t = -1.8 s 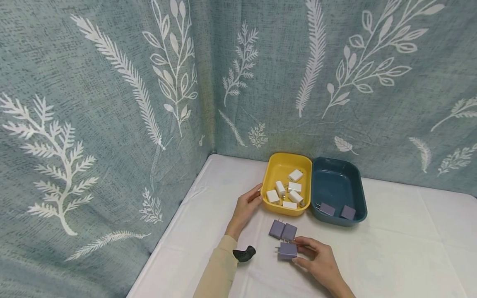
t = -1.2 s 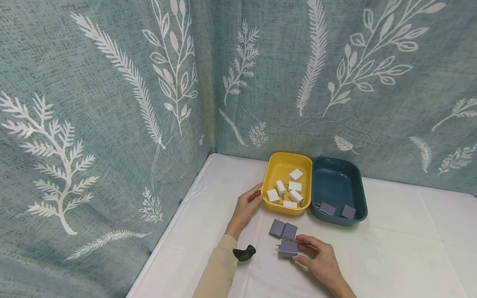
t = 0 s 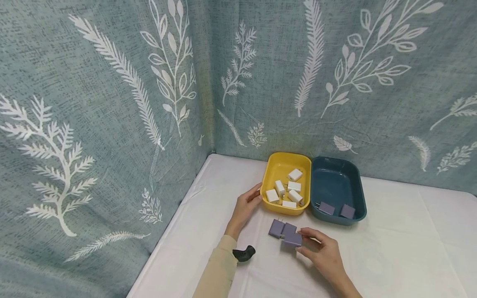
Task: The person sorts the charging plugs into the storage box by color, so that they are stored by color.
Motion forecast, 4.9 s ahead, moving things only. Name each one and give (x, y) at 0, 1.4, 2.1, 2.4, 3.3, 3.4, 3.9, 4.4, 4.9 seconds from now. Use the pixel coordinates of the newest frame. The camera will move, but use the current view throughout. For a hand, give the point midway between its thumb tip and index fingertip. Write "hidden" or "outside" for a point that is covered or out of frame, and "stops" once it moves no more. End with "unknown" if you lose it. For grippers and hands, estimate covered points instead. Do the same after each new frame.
purple charging plug: (293, 239) (299, 232) (303, 228) (304, 228) (307, 224) (308, 223) (312, 219) (315, 216) (319, 214)
right hand: (287, 236) (294, 231) (297, 227) (299, 226) (301, 222) (302, 222) (306, 219) (309, 217) (312, 215)

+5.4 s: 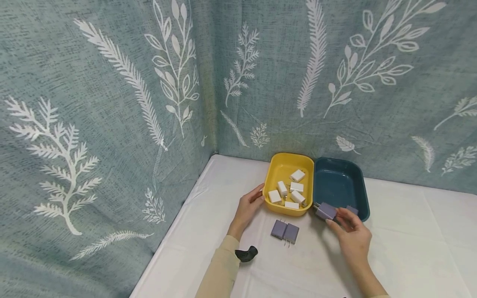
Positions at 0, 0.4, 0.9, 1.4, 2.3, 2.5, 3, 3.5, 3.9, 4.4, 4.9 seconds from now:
purple charging plug: (326, 212) (330, 209) (333, 207) (340, 210) (342, 214) stops
right hand: (321, 214) (324, 211) (327, 208) (331, 207) (329, 210) (328, 211) (325, 212) (320, 212) (315, 214) (309, 217) (300, 220)

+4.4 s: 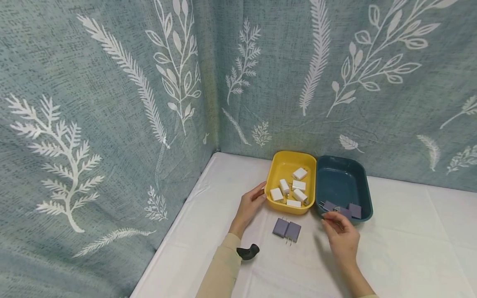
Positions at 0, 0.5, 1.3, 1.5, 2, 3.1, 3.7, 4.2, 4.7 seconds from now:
right hand: (311, 215) (303, 219) (286, 224) stops

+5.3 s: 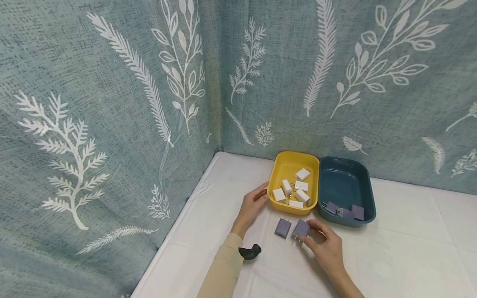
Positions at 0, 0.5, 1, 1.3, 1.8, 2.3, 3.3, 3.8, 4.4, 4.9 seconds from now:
purple charging plug: (301, 228) (303, 227) (305, 224) (307, 221) (311, 217) (312, 212) (317, 208) (318, 204) (323, 199) (325, 196)
right hand: (293, 226) (294, 225) (296, 222) (298, 219) (302, 216) (303, 212) (307, 206) (309, 202) (313, 198) (315, 195)

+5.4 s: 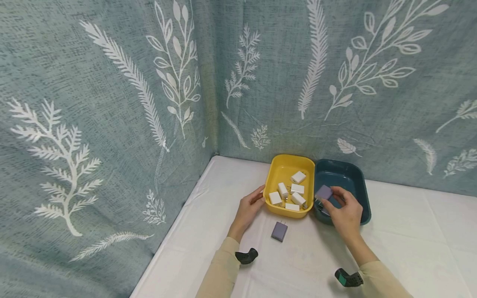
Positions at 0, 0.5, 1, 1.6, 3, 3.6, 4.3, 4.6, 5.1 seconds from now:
purple charging plug: (323, 194) (324, 191) (327, 176) stops
right hand: (314, 193) (316, 189) (317, 190) (315, 193) (297, 209) (285, 217) (272, 225) (271, 227) (274, 228)

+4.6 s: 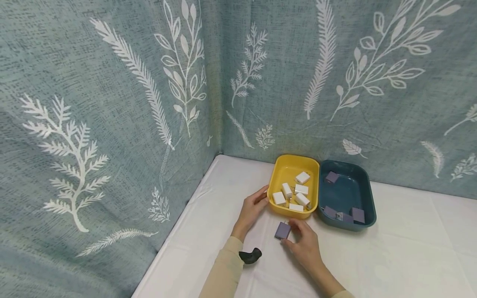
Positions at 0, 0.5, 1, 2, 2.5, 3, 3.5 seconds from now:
purple charging plug: (282, 231) (285, 230) (295, 225) (307, 219) (323, 206) (340, 198) (346, 202)
right hand: (275, 227) (278, 228) (287, 223) (300, 218) (316, 205) (332, 197) (334, 199)

